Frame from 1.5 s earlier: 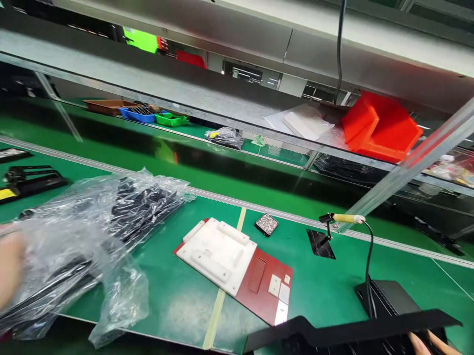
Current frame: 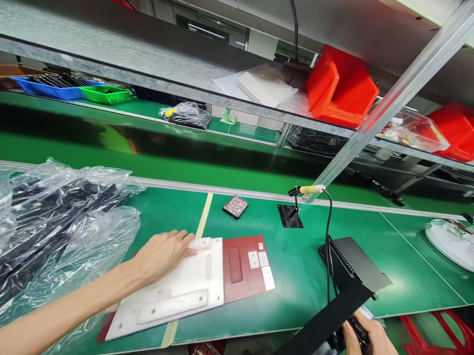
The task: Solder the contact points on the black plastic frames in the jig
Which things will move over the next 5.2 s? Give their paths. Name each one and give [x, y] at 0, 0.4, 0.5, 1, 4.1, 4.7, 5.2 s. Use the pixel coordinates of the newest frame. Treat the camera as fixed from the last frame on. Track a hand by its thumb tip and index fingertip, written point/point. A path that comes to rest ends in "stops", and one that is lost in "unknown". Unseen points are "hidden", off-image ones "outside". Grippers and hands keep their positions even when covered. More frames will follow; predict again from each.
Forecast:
red and white jig: [191, 283] [185, 298] [185, 300] [183, 310] [211, 259] stops
left hand: [191, 247]/[185, 249] [152, 295]/[148, 288] unknown

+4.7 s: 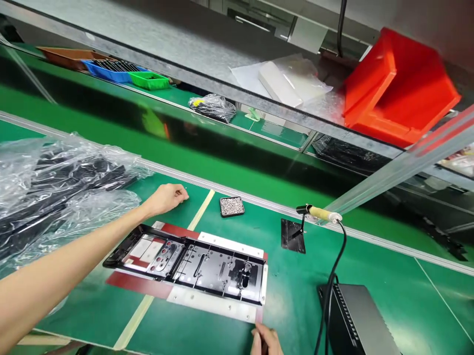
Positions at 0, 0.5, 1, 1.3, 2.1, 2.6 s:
black plastic frame: [187, 264] [180, 262] [175, 261] [175, 262] [172, 259] [172, 259]
yellow-handled soldering iron: [320, 213] [320, 213] [357, 225] [338, 239] [248, 273] [239, 270]
left hand: [192, 196]/[185, 200] [220, 257]/[218, 257] [229, 281]/[230, 288] [227, 283]/[229, 290] [204, 276]/[212, 271] [197, 276]/[208, 272]

